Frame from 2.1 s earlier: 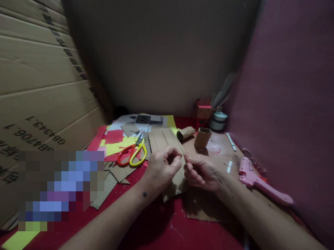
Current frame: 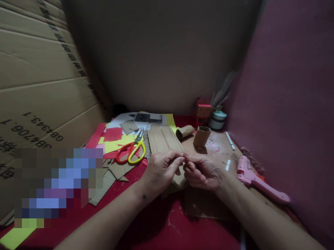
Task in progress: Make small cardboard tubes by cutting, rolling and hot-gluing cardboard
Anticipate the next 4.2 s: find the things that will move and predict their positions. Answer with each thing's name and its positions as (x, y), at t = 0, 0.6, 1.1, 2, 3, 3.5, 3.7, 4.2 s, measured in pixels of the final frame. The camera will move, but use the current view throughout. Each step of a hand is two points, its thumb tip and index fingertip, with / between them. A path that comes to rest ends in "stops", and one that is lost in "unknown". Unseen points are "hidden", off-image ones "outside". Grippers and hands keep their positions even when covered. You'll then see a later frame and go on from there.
creased brown cardboard sheet: (168, 146) (168, 146) (171, 160) (172, 145) (166, 138) (157, 137) (153, 141) (160, 141)
left hand: (184, 159)/(187, 163) (177, 153)/(179, 160) (138, 204)/(133, 210) (161, 153)/(154, 160) (177, 164)/(187, 159) (184, 154)/(179, 161) (190, 150)/(180, 158) (190, 147)/(180, 152)
right hand: (185, 154)/(194, 167) (185, 157)/(196, 170) (183, 165)/(189, 155) (189, 147)/(187, 146) (189, 153)/(184, 137) (187, 153)/(182, 137) (187, 152)/(181, 144) (187, 151)/(184, 139)

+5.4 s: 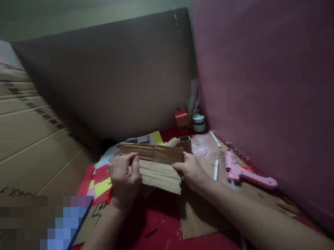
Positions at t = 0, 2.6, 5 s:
creased brown cardboard sheet: (153, 165) (156, 143) (137, 108)
red and yellow handled scissors: hidden (139, 199) (132, 184)
left hand: (138, 160)/(139, 156) (149, 213)/(152, 194) (129, 192)/(137, 166)
right hand: (175, 166)/(170, 152) (183, 145)/(183, 138) (187, 152)/(183, 138)

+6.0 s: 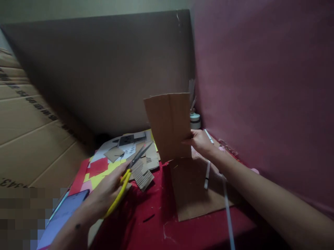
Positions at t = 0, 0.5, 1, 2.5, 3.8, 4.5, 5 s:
creased brown cardboard sheet: (170, 127) (165, 128) (164, 125) (163, 124) (175, 117) (172, 125) (178, 128)
red and yellow handled scissors: (127, 174) (150, 156) (153, 153) (152, 151) (113, 179) (130, 183) (127, 183)
left hand: (133, 179)/(135, 162) (163, 150)/(156, 145) (165, 149)/(159, 142) (164, 148)/(157, 142) (128, 166)/(127, 163) (141, 191)/(143, 188) (144, 176)/(139, 169)
right hand: (180, 143)/(180, 138) (183, 144)/(177, 140) (185, 136)/(180, 135) (188, 137)/(182, 136) (151, 144)/(157, 152) (155, 141)/(158, 147) (160, 140)/(161, 146)

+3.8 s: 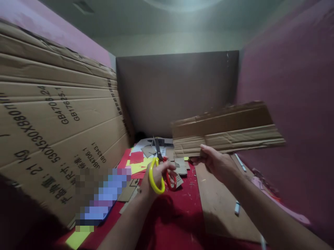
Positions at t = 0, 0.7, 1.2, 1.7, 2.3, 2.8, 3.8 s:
creased brown cardboard sheet: (224, 132) (216, 138) (220, 141) (194, 142) (201, 133) (209, 137) (236, 149)
red and yellow handled scissors: (160, 167) (171, 174) (169, 173) (153, 152) (182, 158) (179, 157) (181, 160)
left hand: (173, 160)/(170, 158) (178, 184)/(180, 182) (184, 172)/(177, 166) (170, 148)/(164, 148) (196, 156)/(188, 149) (190, 157)/(181, 149) (192, 150)/(188, 148)
right hand: (200, 148)/(201, 155) (199, 146)/(199, 152) (202, 147)/(200, 152) (204, 176)/(202, 182) (219, 158)/(215, 156) (239, 151)/(234, 144) (211, 161)/(203, 160)

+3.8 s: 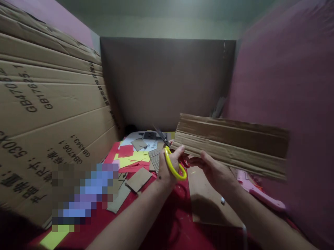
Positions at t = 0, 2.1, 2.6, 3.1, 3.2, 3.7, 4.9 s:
creased brown cardboard sheet: (227, 144) (225, 143) (223, 142) (223, 143) (222, 144) (218, 146) (210, 149)
red and yellow handled scissors: (171, 155) (175, 165) (175, 162) (173, 164) (173, 164) (173, 162) (169, 160)
left hand: (183, 144)/(179, 142) (176, 167)/(173, 168) (175, 170)/(173, 165) (173, 167)/(173, 167) (173, 166)/(173, 167) (171, 164)/(171, 166) (174, 157)/(171, 162)
right hand: (202, 155)/(194, 154) (205, 149)/(202, 150) (203, 153)/(202, 156) (202, 154)/(200, 154) (202, 154)/(200, 155) (199, 157)/(198, 163) (196, 161)/(195, 169)

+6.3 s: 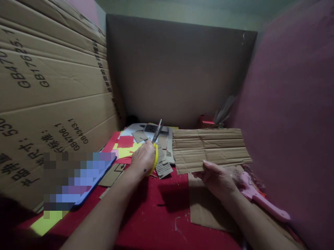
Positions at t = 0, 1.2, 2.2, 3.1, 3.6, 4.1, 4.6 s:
creased brown cardboard sheet: (210, 149) (196, 127) (194, 123) (193, 123) (193, 124) (195, 126) (196, 132)
red and yellow handled scissors: (156, 144) (193, 162) stops
left hand: (154, 149)/(152, 149) (191, 148)/(183, 150) (189, 147)/(183, 149) (189, 147)/(183, 149) (189, 147)/(183, 148) (190, 147)/(183, 146) (196, 154)/(191, 149)
right hand: (204, 163)/(207, 167) (218, 142)/(214, 136) (209, 149)/(203, 145) (207, 148)/(205, 144) (207, 148)/(205, 144) (210, 146)/(209, 143) (217, 148)/(217, 147)

